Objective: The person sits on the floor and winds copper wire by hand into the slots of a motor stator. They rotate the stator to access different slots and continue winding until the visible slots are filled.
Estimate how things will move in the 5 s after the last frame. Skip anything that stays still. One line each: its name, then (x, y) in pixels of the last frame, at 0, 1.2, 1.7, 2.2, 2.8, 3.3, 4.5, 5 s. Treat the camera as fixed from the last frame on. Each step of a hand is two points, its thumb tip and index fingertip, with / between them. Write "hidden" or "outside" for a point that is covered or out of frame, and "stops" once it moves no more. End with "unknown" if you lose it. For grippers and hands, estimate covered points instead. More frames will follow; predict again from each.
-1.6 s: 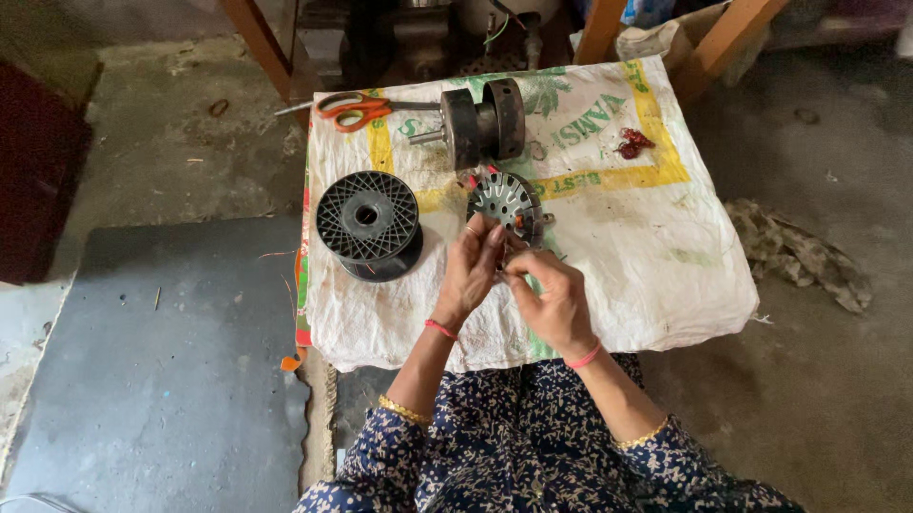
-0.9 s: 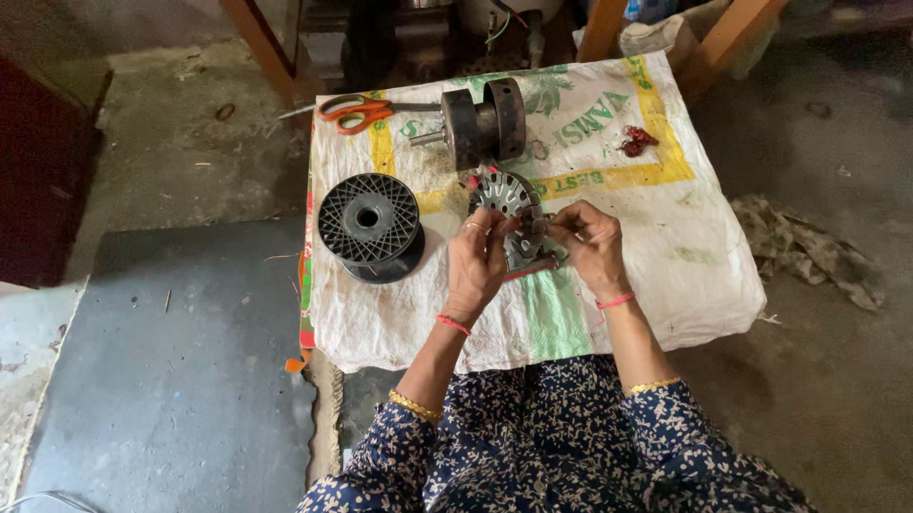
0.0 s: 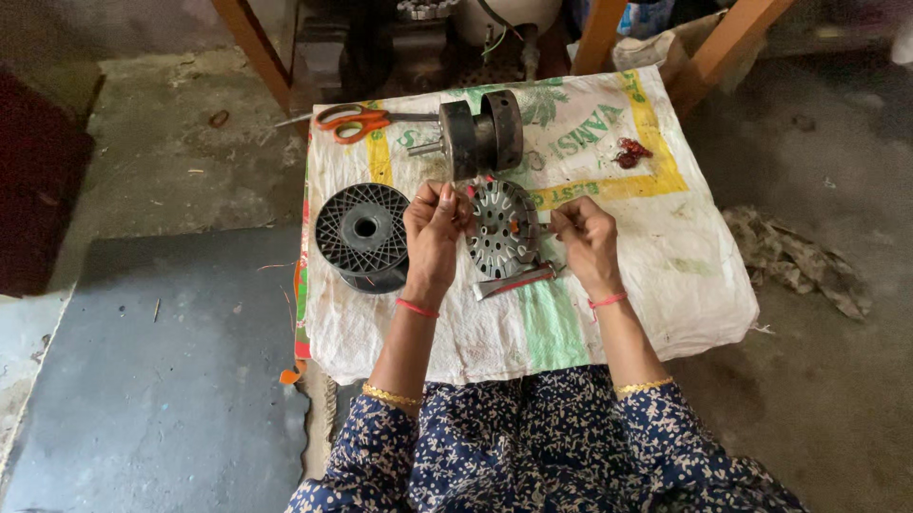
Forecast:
thin copper wire: (499, 208) (484, 273) (517, 267) (544, 240) (536, 212) (517, 210) (499, 283) (524, 268)
left hand: (448, 189)/(454, 201) (475, 271)/(480, 277) (507, 248)/(501, 247) (534, 233)/(527, 232) (523, 205)/(530, 214) (492, 199)/(495, 214) (498, 293)/(499, 287) (525, 248)/(521, 251)
right hand: (556, 215)/(559, 220) (499, 283)/(499, 268) (523, 275)/(529, 276) (551, 248)/(556, 245) (546, 220)/(548, 221) (541, 218)/(543, 221) (499, 284)/(495, 253) (530, 273)/(533, 266)

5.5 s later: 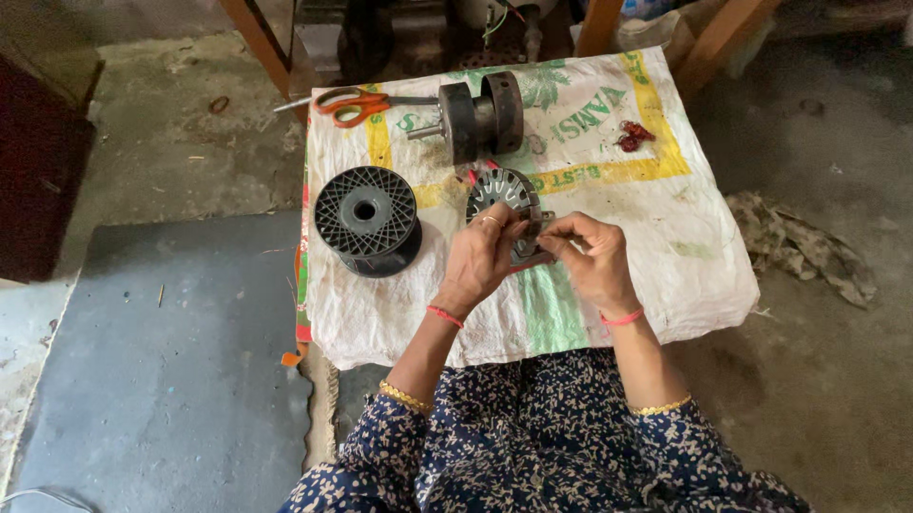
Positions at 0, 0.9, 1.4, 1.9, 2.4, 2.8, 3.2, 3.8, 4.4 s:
thin copper wire: (534, 232) (522, 198) (481, 201) (491, 252) (498, 256) (512, 258) (538, 229) (535, 232) (530, 209)
left hand: (519, 225)/(511, 224) (507, 192)/(513, 204) (452, 196)/(456, 215) (464, 251)/(472, 264) (485, 240)/(496, 238) (508, 234)/(510, 244) (518, 227)/(508, 227) (512, 241)/(516, 238) (512, 200)/(525, 212)
right hand: (544, 240)/(546, 237) (543, 213)/(546, 212) (544, 220)/(543, 222) (518, 257)/(520, 241) (513, 268)/(516, 262) (521, 268)/(525, 266) (543, 237)/(551, 235) (543, 233)/(551, 231) (545, 219)/(550, 217)

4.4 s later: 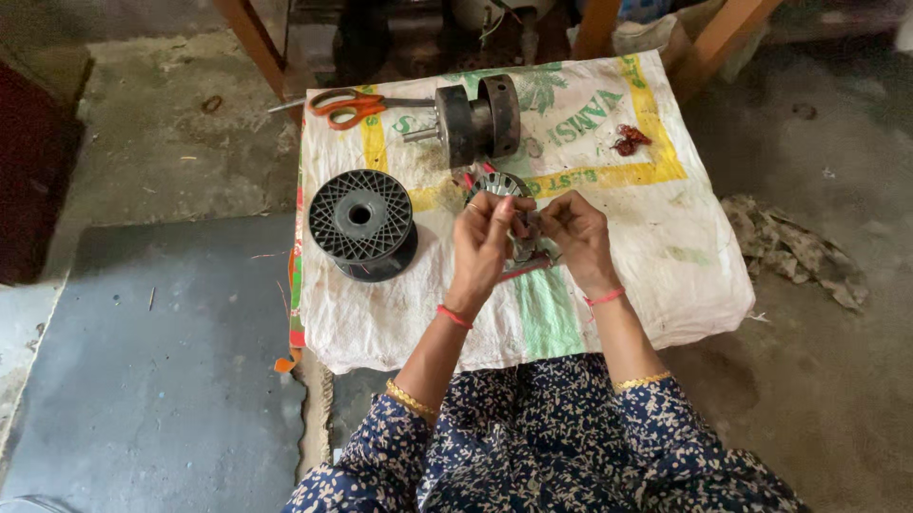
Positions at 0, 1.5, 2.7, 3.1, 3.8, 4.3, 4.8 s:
thin copper wire: (526, 209) (469, 208) (466, 214) (460, 216) stops
left hand: (509, 200)/(522, 212) (461, 209)/(464, 222) (451, 205)/(453, 219) (449, 211)/(453, 222) (443, 215)/(454, 216) (450, 211)/(452, 222) (450, 210)/(453, 223)
right hand: (541, 220)/(546, 218) (536, 222)/(539, 225) (539, 142)/(544, 158) (551, 140)/(552, 142) (356, 213)/(349, 195) (268, 380)/(260, 326) (341, 449)/(302, 391)

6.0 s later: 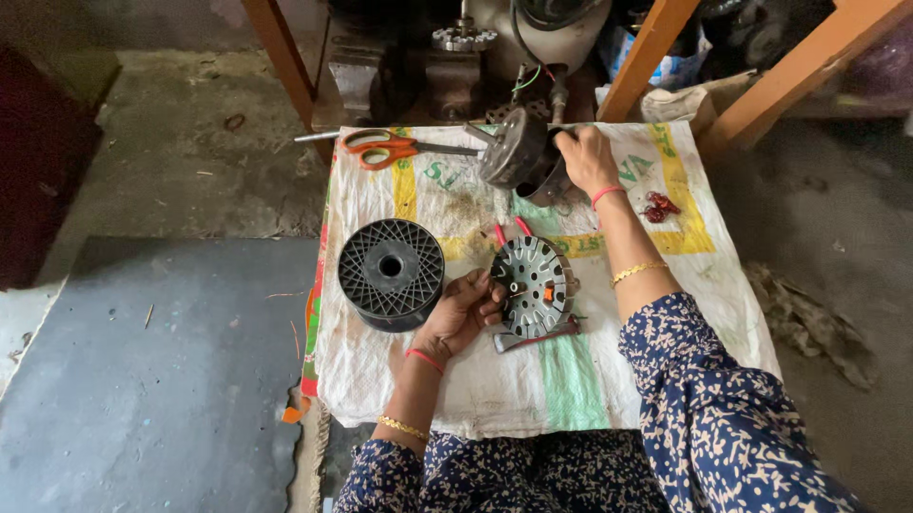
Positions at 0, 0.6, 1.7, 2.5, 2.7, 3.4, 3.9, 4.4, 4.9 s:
black cylindrical motor housing with shaft: (528, 157) (568, 174) (587, 186) (599, 168) (598, 164) (587, 165) (587, 165) (587, 165) (574, 161)
right hand: (561, 135)/(568, 141) (594, 177)/(590, 180) (539, 190)/(530, 173) (551, 160)/(569, 129) (550, 158)/(561, 130) (484, 215)/(486, 207) (188, 334)/(106, 337) (644, 121)/(665, 121) (601, 153)/(603, 145)

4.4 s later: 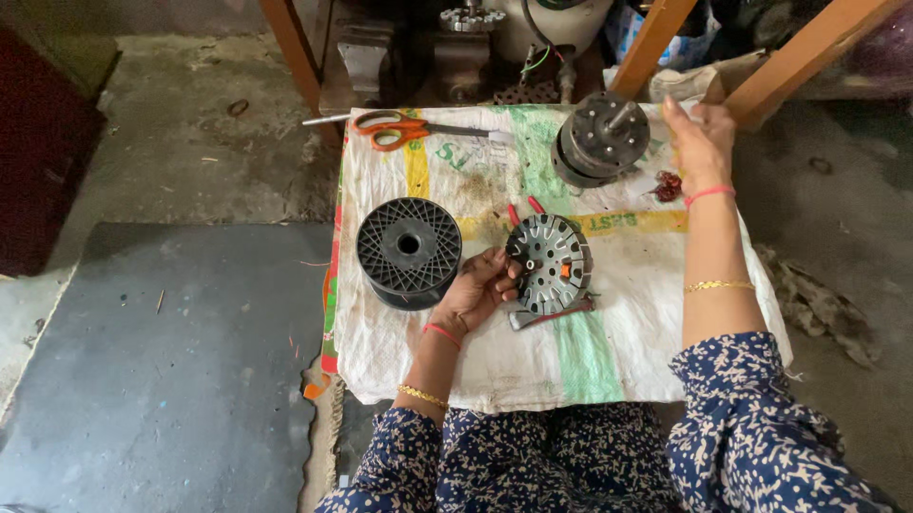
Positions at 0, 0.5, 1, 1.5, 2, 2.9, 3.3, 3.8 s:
black cylindrical motor housing with shaft: (601, 141) (591, 138) (573, 147) (530, 161) stops
thin copper wire: (508, 258) (508, 258) (509, 257) (509, 256) (504, 289) (518, 348) (540, 318) (534, 326)
left hand: (497, 250)/(501, 263) (499, 250)/(504, 262) (499, 250)/(503, 263) (499, 250)/(503, 260) (486, 282)/(495, 295) (404, 397)/(377, 387) (565, 323)/(531, 304) (532, 323)/(536, 319)
right hand: (662, 96)/(682, 96) (618, 128)/(619, 121) (601, 135)/(593, 130) (584, 163)/(586, 160) (541, 331)/(553, 296) (514, 346)/(522, 348) (518, 357)/(526, 354) (534, 401)/(535, 384)

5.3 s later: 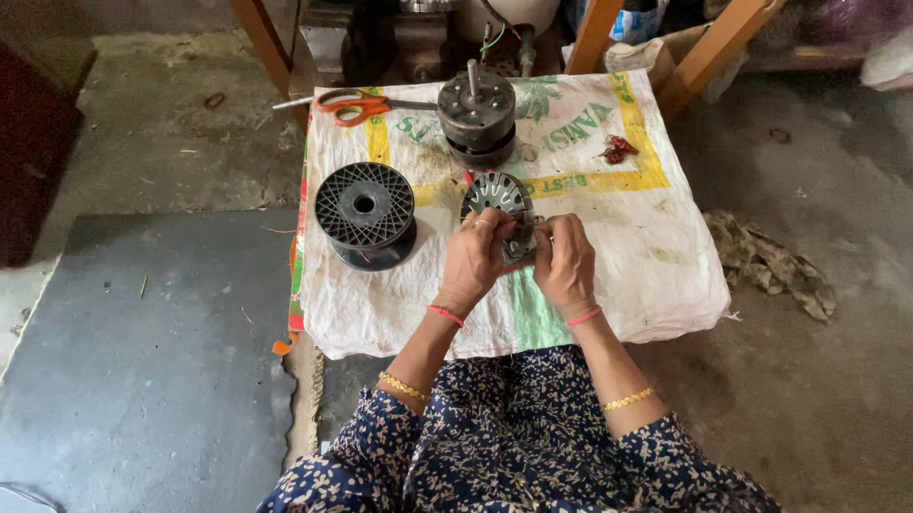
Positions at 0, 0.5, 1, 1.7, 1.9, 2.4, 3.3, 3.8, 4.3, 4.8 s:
thin copper wire: (525, 227) (521, 224) (527, 201) (515, 185) (513, 186) (512, 179) (457, 179) (453, 187) (460, 183) (458, 197)
left hand: (507, 227)/(502, 224) (511, 239)/(507, 231) (516, 197)/(520, 206) (498, 160)/(498, 171) (491, 162)/(493, 173) (492, 160)/(493, 172) (451, 174)/(453, 185) (453, 183)/(454, 191) (460, 178)/(461, 189) (453, 194)/(459, 204)
right hand: (541, 231)/(545, 232) (536, 231)/(540, 230) (534, 223)/(541, 219) (535, 210)/(539, 211) (533, 209)/(538, 207) (534, 200)/(534, 195) (526, 208)/(523, 208) (516, 285)/(521, 256) (506, 260)/(522, 248) (499, 254)/(523, 242)

